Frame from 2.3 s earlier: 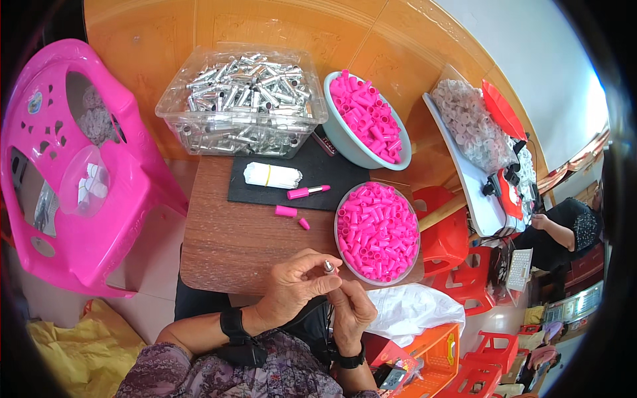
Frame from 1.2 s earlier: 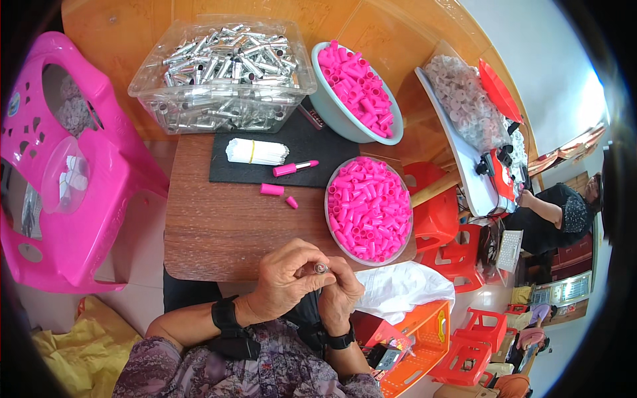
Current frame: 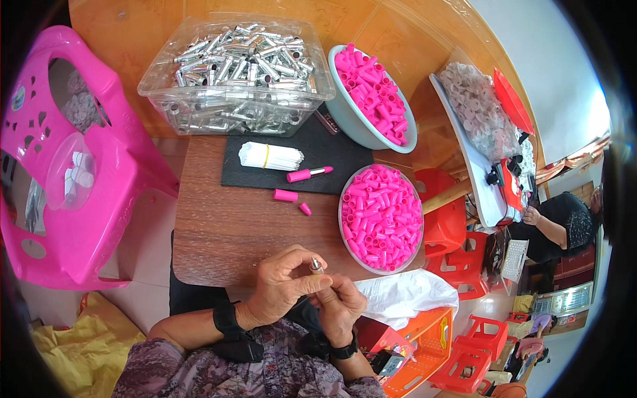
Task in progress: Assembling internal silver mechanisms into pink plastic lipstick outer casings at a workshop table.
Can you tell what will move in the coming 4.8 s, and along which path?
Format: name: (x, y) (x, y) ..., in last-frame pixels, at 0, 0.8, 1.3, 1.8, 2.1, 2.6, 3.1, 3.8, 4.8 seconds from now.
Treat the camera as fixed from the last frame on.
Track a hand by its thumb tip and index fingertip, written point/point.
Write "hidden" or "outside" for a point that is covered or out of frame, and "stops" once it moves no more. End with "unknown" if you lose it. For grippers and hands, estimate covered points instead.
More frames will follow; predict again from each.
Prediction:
silver tube mechanism with white refill: (317, 267) (262, 237) (256, 235) (278, 268) (279, 277) (271, 279) (270, 284) (273, 272) (262, 245)
small pink lipstick tip: (305, 209) (305, 209) (303, 213) (294, 239) (295, 250) (287, 260) (287, 268) (282, 253) (239, 228)
pink cylindrical base casing: (286, 195) (286, 195) (286, 195) (286, 195) (286, 195) (286, 195) (286, 195) (286, 195) (301, 258)
left hand: (325, 280)/(321, 268) (255, 225)/(263, 227) (247, 222)/(258, 220) (280, 261)/(284, 268) (285, 268)/(289, 282) (278, 267)/(284, 278) (282, 273)/(283, 281) (279, 258)/(283, 268) (248, 234)/(259, 232)
right hand: (320, 282)/(319, 281) (308, 248)/(308, 240) (303, 218)/(308, 218) (304, 240)/(298, 231) (304, 246)/(296, 240) (294, 259)/(288, 252) (291, 272)/(287, 263) (285, 258)/(280, 248) (308, 257)/(307, 241)

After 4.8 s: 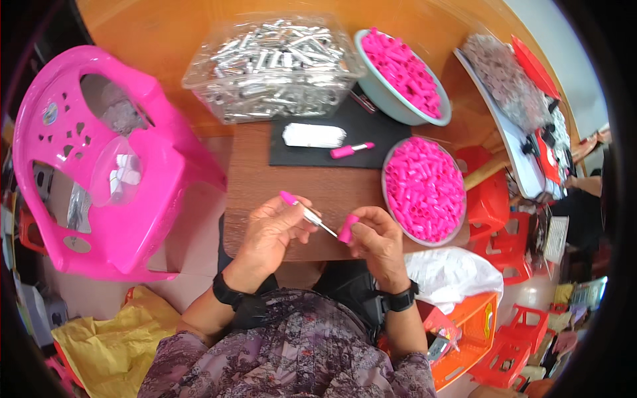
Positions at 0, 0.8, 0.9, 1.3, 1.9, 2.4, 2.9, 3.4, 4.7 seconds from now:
silver tube mechanism with white refill: (310, 215) (317, 221) (317, 222) (314, 214) (328, 227) (313, 216) (312, 216) (313, 216) (319, 217)
small pink lipstick tip: (288, 198) (295, 214) (297, 219) (294, 211) (307, 223) (292, 204) (293, 205) (292, 206) (298, 207)
pink cylindrical base casing: (347, 228) (341, 240) (339, 238) (340, 228) (344, 237) (336, 232) (337, 232) (339, 230) (343, 231)
left hand: (296, 203)/(307, 203) (310, 222)/(313, 210) (316, 228)/(317, 209) (312, 221)/(312, 202) (327, 235)/(325, 214) (307, 213)/(313, 207) (308, 212)/(315, 207) (309, 210)/(308, 202) (319, 215)/(311, 203)
right hand: (354, 226)/(353, 212) (340, 248)/(343, 232) (338, 247)/(340, 231) (340, 240)/(343, 223) (342, 245)/(343, 225) (333, 243)/(344, 230) (335, 243)/(347, 229) (336, 238)/(349, 225) (340, 240)/(351, 228)

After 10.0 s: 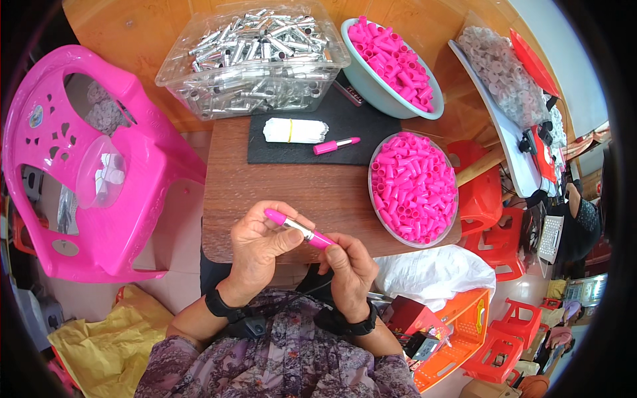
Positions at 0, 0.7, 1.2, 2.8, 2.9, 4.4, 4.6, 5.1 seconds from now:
silver tube mechanism with white refill: (298, 228) (296, 224) (302, 227) (302, 225) (302, 225) (294, 219) stops
small pink lipstick tip: (276, 216) (275, 212) (279, 214) (281, 212) (281, 212) (277, 205) stops
left hand: (301, 231)/(293, 212) (298, 223)/(291, 211) (304, 230)/(295, 207) (303, 229)/(295, 209) (303, 229)/(295, 208) (295, 218)/(286, 205) stops
right hand: (326, 247)/(326, 238) (319, 249)/(333, 234) (332, 243)/(325, 233) (332, 245)/(325, 236) (333, 244)/(324, 237) (313, 239)/(316, 234) stops

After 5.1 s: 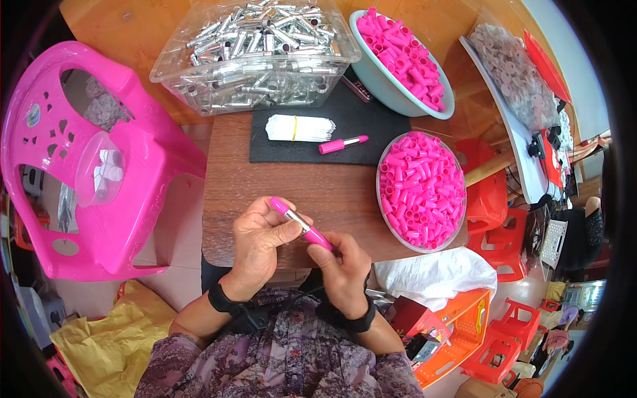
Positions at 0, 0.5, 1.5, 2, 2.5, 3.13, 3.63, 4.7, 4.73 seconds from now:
silver tube mechanism with white refill: (298, 221) (296, 222) (299, 225) (303, 223) (300, 232) (297, 237) hidden (300, 196) (303, 200)
small pink lipstick tip: (279, 206) (278, 208) (281, 210) (286, 203) (282, 215) (299, 216) (309, 246) (308, 179) (312, 184)
pink cylindrical base casing: (317, 240) (316, 241) (316, 245) (318, 245) (315, 252) (293, 258) hidden hidden hidden
assembled pink and silver lipstick pen: (342, 143) (342, 143) (342, 143) (342, 143) (342, 143) (342, 143) (342, 143) (321, 199) (319, 201)
left hand: (299, 222)/(289, 206) (299, 224)/(289, 206) (302, 230)/(291, 209) (301, 230)/(302, 209) (302, 232)/(298, 220) (297, 234)/(306, 219) (307, 257)/(316, 233) (313, 205)/(310, 188) (319, 211)/(317, 192)
right hand: (317, 245)/(324, 234) (314, 244)/(310, 246) (305, 252)/(322, 238) (307, 253)/(315, 248) (304, 258)/(317, 249) (328, 248)/(333, 234) (311, 256)/(309, 235) (324, 213)/(322, 202) (321, 220)/(318, 209)

